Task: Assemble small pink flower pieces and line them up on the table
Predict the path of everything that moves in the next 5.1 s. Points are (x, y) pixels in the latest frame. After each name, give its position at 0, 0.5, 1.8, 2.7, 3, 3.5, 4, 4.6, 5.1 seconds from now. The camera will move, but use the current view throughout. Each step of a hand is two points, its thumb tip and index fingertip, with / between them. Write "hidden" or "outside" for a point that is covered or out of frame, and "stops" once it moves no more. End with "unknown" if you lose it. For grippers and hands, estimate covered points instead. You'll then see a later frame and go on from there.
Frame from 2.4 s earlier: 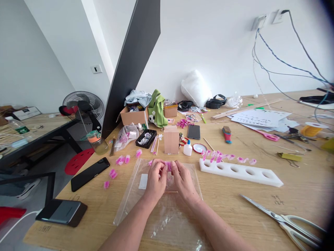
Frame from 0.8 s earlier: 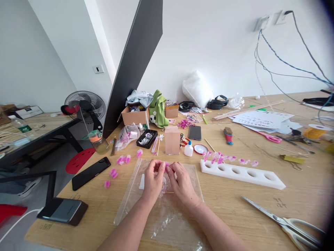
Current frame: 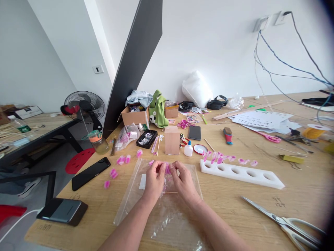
small pink flower piece: (168, 169) (174, 163) (164, 158) (163, 157) (163, 157) (161, 159) (161, 160) (161, 161) (168, 165)
left hand: (165, 164)/(166, 166) (172, 173)/(171, 168) (165, 166)/(165, 164) (160, 164)/(163, 157) (160, 160)/(162, 157) (161, 160)/(161, 159) (160, 161)/(161, 160) (161, 161)/(161, 161) (170, 167)/(171, 167)
right hand: (171, 164)/(173, 175) (179, 161)/(179, 170) (168, 166)/(163, 169) (167, 168)/(165, 172) (168, 169)/(167, 174) (168, 172)/(167, 176) (168, 174)/(166, 177) (168, 172)/(167, 175) (170, 164)/(170, 167)

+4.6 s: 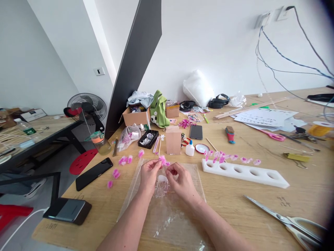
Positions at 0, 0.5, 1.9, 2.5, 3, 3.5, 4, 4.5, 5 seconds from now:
small pink flower piece: (162, 160) (170, 164) (169, 167) stops
left hand: (163, 161)/(162, 161) (172, 166)/(173, 166) (168, 164)/(169, 166) (168, 164)/(170, 165) (168, 164)/(170, 166) (168, 165)/(170, 167) (168, 164)/(169, 166) (171, 165)/(171, 167) (169, 163)/(169, 167)
right hand: (169, 172)/(169, 175) (171, 163)/(171, 167) (176, 166)/(174, 165) (173, 167)/(169, 166) (175, 168)/(172, 168) (172, 165)/(172, 164) (171, 163)/(171, 170) (173, 164)/(173, 170) (169, 164)/(171, 173)

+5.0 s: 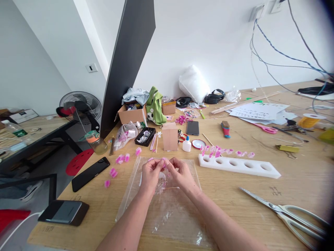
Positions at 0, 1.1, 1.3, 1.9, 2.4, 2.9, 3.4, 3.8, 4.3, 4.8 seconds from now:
left hand: (166, 160)/(166, 164) (165, 161)/(167, 165) (168, 161)/(168, 166) (167, 161)/(168, 164) (163, 160)/(163, 164) (164, 160)/(164, 165) (158, 155)/(165, 165) (164, 159)/(164, 163) (168, 161)/(167, 166) (167, 160)/(168, 165)

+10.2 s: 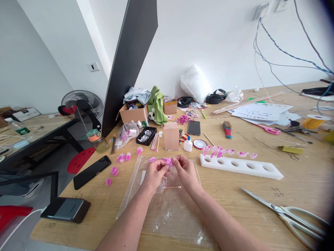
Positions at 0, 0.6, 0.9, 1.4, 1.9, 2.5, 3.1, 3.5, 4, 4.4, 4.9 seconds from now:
left hand: (173, 164)/(170, 169) (171, 164)/(169, 167) (169, 163)/(167, 165) (168, 162)/(166, 165) (169, 160)/(169, 162) (167, 161)/(167, 165) (170, 162)/(168, 166) (171, 163)/(168, 167) (169, 164)/(168, 169) (169, 163)/(166, 167) (169, 161)/(168, 164)
right hand: (172, 156)/(173, 164) (177, 153)/(177, 163) (166, 161)/(170, 166) (167, 160)/(170, 164) (166, 161)/(168, 168) (166, 161)/(168, 169) (169, 159)/(170, 165) (171, 156)/(171, 163) (170, 158)/(170, 163) (169, 158)/(169, 164) (166, 162)/(167, 168)

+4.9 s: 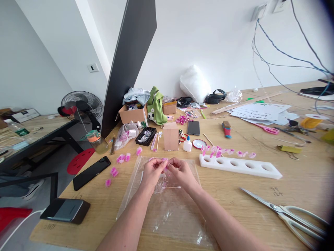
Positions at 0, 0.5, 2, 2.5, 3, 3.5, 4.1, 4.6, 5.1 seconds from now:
small pink flower piece: (166, 165) (164, 163) (164, 163) (160, 161) (156, 160) (154, 160) (155, 160) (159, 161) (156, 160)
left hand: (169, 161)/(167, 164) (163, 159)/(162, 162) (164, 160)/(162, 162) (160, 158)/(158, 159) (157, 158)/(156, 158) (155, 156)/(154, 159) (156, 157)/(156, 160) (161, 159)/(159, 163) (157, 157)/(156, 159)
right hand: (166, 163)/(166, 168) (162, 168)/(163, 171) (162, 167)/(164, 172) (162, 170)/(162, 171) (164, 171)/(162, 175) (160, 173)/(162, 177) (158, 175)/(162, 177) (162, 172)/(161, 177) (160, 171)/(164, 179)

